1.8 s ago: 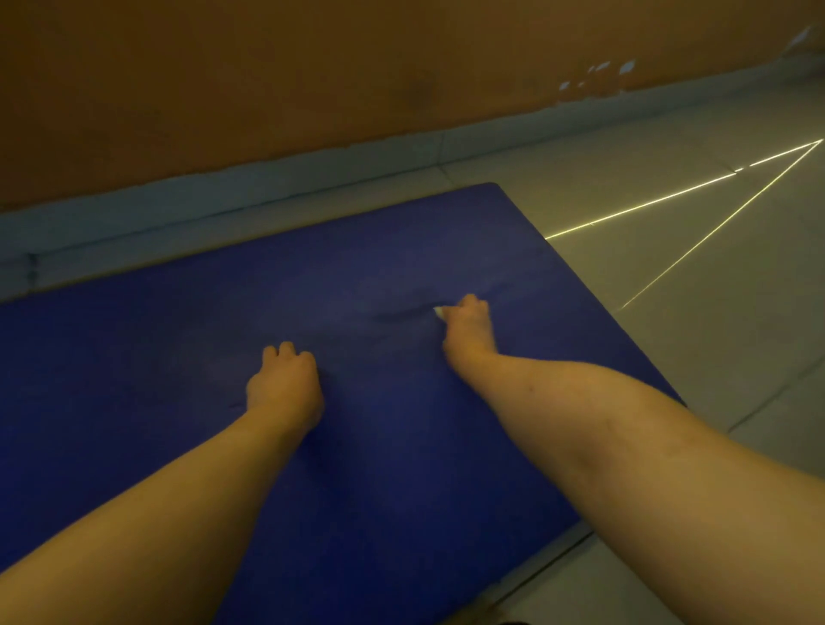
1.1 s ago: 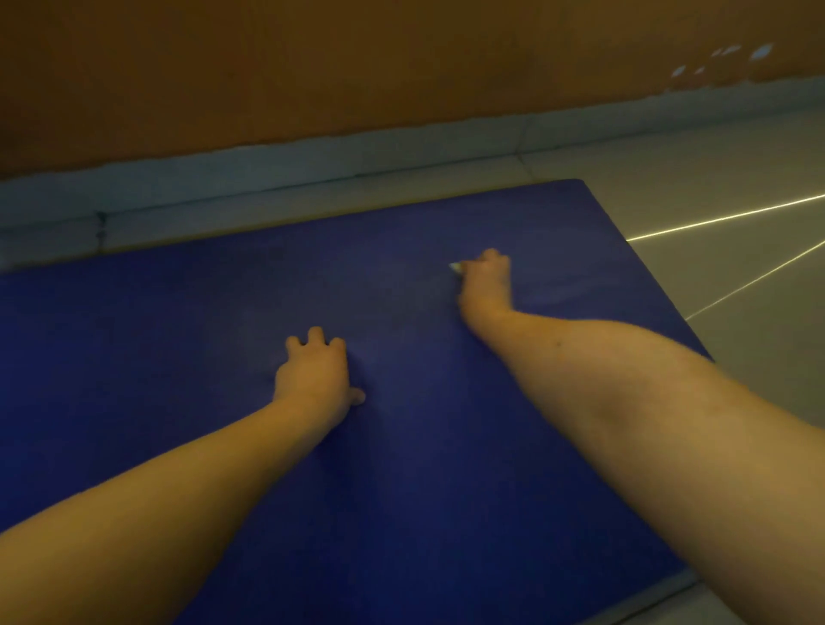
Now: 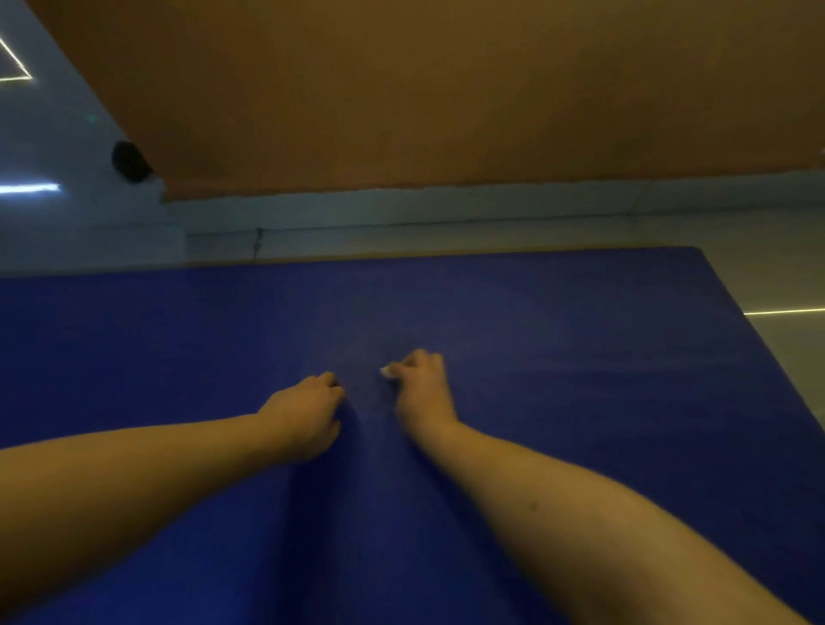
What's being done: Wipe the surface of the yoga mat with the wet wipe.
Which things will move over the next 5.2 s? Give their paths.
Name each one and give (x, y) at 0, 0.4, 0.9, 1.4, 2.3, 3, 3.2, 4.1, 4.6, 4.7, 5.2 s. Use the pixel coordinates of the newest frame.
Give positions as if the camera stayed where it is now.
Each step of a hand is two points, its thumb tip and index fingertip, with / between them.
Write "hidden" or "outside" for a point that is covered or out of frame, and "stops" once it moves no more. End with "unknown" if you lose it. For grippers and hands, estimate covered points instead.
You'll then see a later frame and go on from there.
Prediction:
blue yoga mat: (361, 425) (361, 425) (361, 425) (361, 425) (361, 425) (361, 425) (361, 425) (361, 425) (361, 425) (361, 425) (329, 417)
white wet wipe: (387, 372) (444, 335) (298, 469) (330, 353) (169, 462) (328, 436) (315, 503) (423, 540) outside outside (363, 601)
left hand: (337, 418)/(346, 397) (278, 426)/(275, 416) (269, 435)/(276, 413) (194, 497)/(213, 461) (153, 499)/(167, 483) (263, 509)/(280, 483) (300, 509)/(308, 500) (324, 595)/(342, 565) outside outside outside/(303, 609)
right hand: (401, 384)/(391, 371) (452, 333)/(450, 331) (313, 473)/(300, 463) (336, 353)/(342, 355) (178, 468)/(176, 470) (335, 454)/(333, 457) (332, 515)/(319, 501) (402, 524)/(408, 522) outside outside outside

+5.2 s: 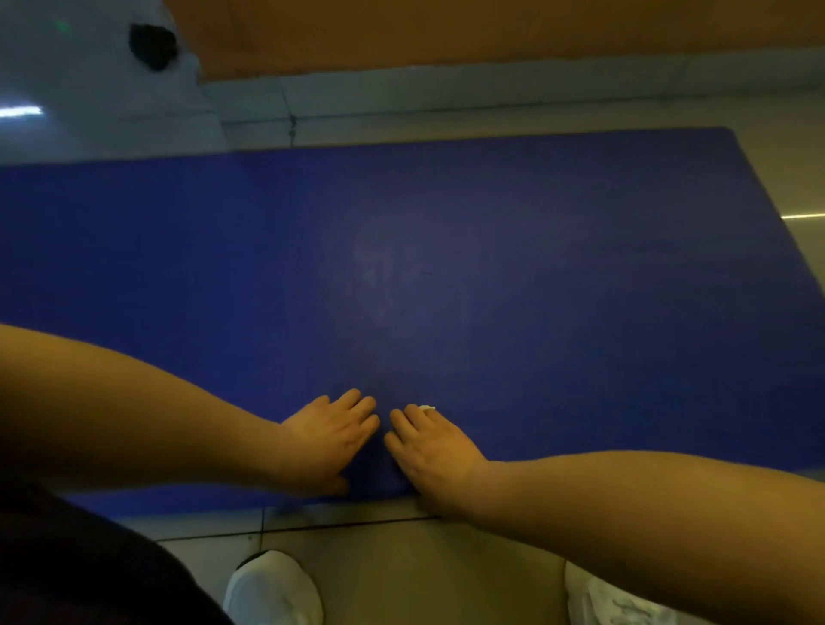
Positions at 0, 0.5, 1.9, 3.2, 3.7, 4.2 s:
blue yoga mat: (367, 303) (344, 302) outside (286, 190) (325, 237) (548, 255)
white wet wipe: (425, 408) hidden hidden hidden (351, 114) (403, 170)
left hand: (357, 480)/(378, 413) (348, 505)/(377, 412) outside outside (233, 61)/(203, 37) (392, 181)/(389, 165)
right hand: (411, 472)/(395, 433) (414, 481)/(399, 430) outside outside (360, 128)/(350, 92) (403, 166)/(408, 168)

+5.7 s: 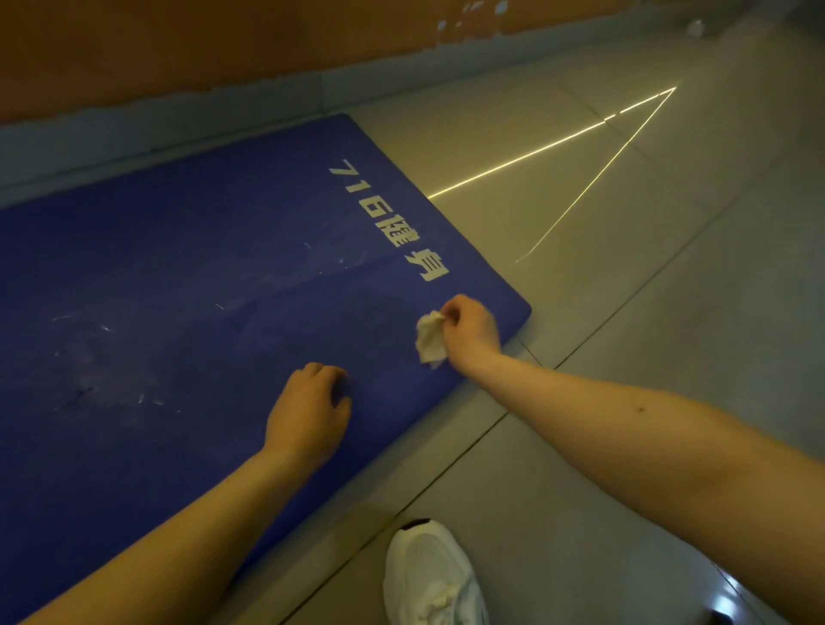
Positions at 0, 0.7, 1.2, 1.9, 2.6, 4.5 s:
white wet wipe: (431, 338) (417, 339) (507, 284) (517, 292) (385, 344) (398, 224)
left hand: (348, 394)/(343, 376) (358, 397)/(352, 350) (364, 401)/(358, 346) (368, 406)/(369, 332) (369, 406)/(365, 335) (340, 328)/(314, 269)
right hand: (445, 314)/(443, 315) (421, 345)/(419, 347) (511, 295)/(512, 290) (527, 307)/(521, 295) (389, 349)/(385, 349) (411, 234)/(410, 223)

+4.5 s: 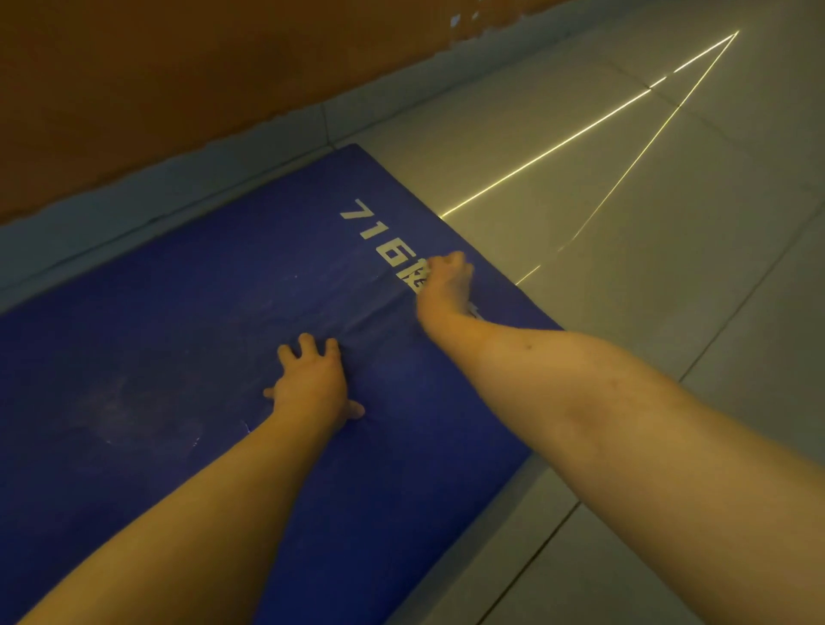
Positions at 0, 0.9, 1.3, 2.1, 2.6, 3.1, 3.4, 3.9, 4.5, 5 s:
white wet wipe: (423, 271) (315, 305) (427, 232) (364, 251) (287, 369) (229, 318) (263, 302) (415, 220) (333, 242) (270, 270)
left hand: (364, 412)/(330, 340) (362, 414)/(329, 341) (364, 412)/(329, 337) (360, 408)/(327, 338) (260, 376)/(248, 347) (220, 279)/(206, 308) (263, 286)/(261, 310) (305, 323)/(259, 273) stops
right hand: (439, 281)/(437, 267) (326, 322)/(315, 307) (433, 243)/(431, 230) (376, 261)/(371, 250) (276, 354)/(284, 351) (237, 305)/(234, 300) (263, 305)/(266, 319) (417, 224)/(428, 226) (342, 249)/(338, 247) (281, 284)/(280, 281)

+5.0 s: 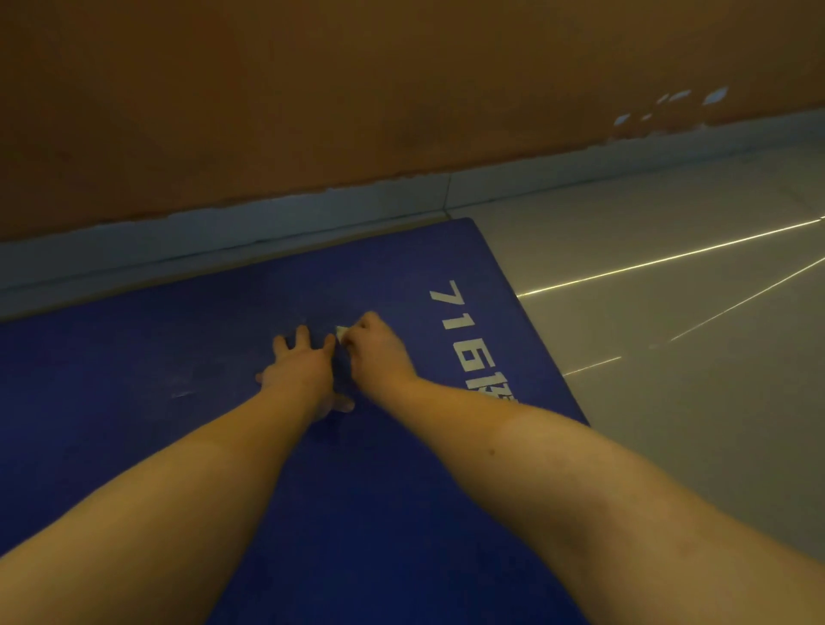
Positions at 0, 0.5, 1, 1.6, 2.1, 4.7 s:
white wet wipe: (342, 332) (434, 288) (480, 271) (444, 259) (335, 282) (440, 260)
right hand: (346, 351)/(347, 345) (441, 303)/(440, 285) (488, 285)/(487, 272) (443, 274)/(440, 265) (338, 289)/(338, 290) (444, 280)/(443, 265)

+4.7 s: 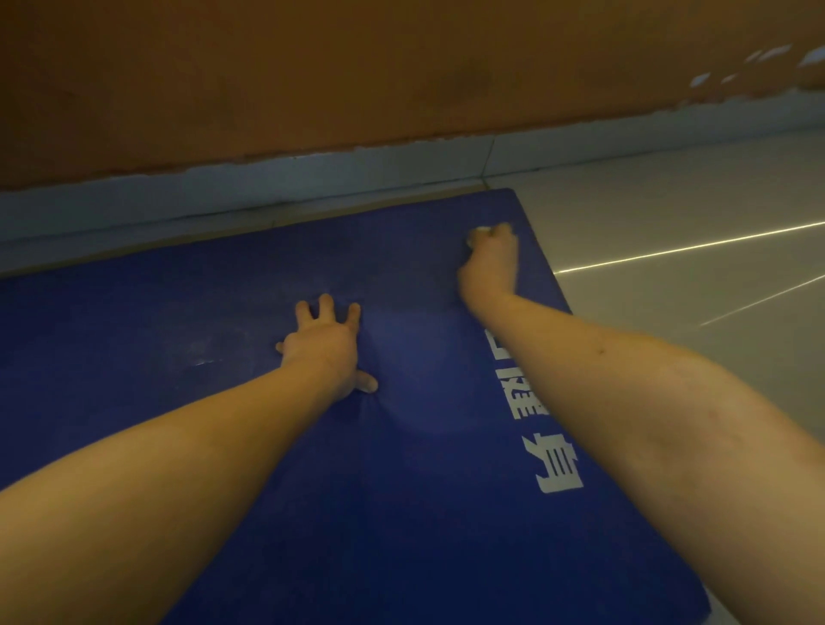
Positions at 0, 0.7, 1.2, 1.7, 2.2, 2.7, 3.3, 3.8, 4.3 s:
white wet wipe: (477, 235) (492, 260) (450, 281) (364, 297) (404, 263) (392, 238) (281, 256) (294, 251) (289, 274)
left hand: (378, 386)/(355, 300) (380, 387)/(357, 299) (379, 388)/(356, 300) (373, 379)/(356, 299) (289, 367)/(250, 299) (288, 363)/(249, 296) (291, 364)/(253, 298) (290, 363)/(253, 295) (270, 340)/(242, 302)
right hand: (480, 257)/(480, 240) (490, 280)/(485, 263) (458, 303)/(452, 290) (360, 318)/(358, 310) (411, 284)/(405, 272) (406, 255)/(396, 244) (297, 273)/(288, 262) (303, 271)/(298, 257) (285, 269)/(290, 265)

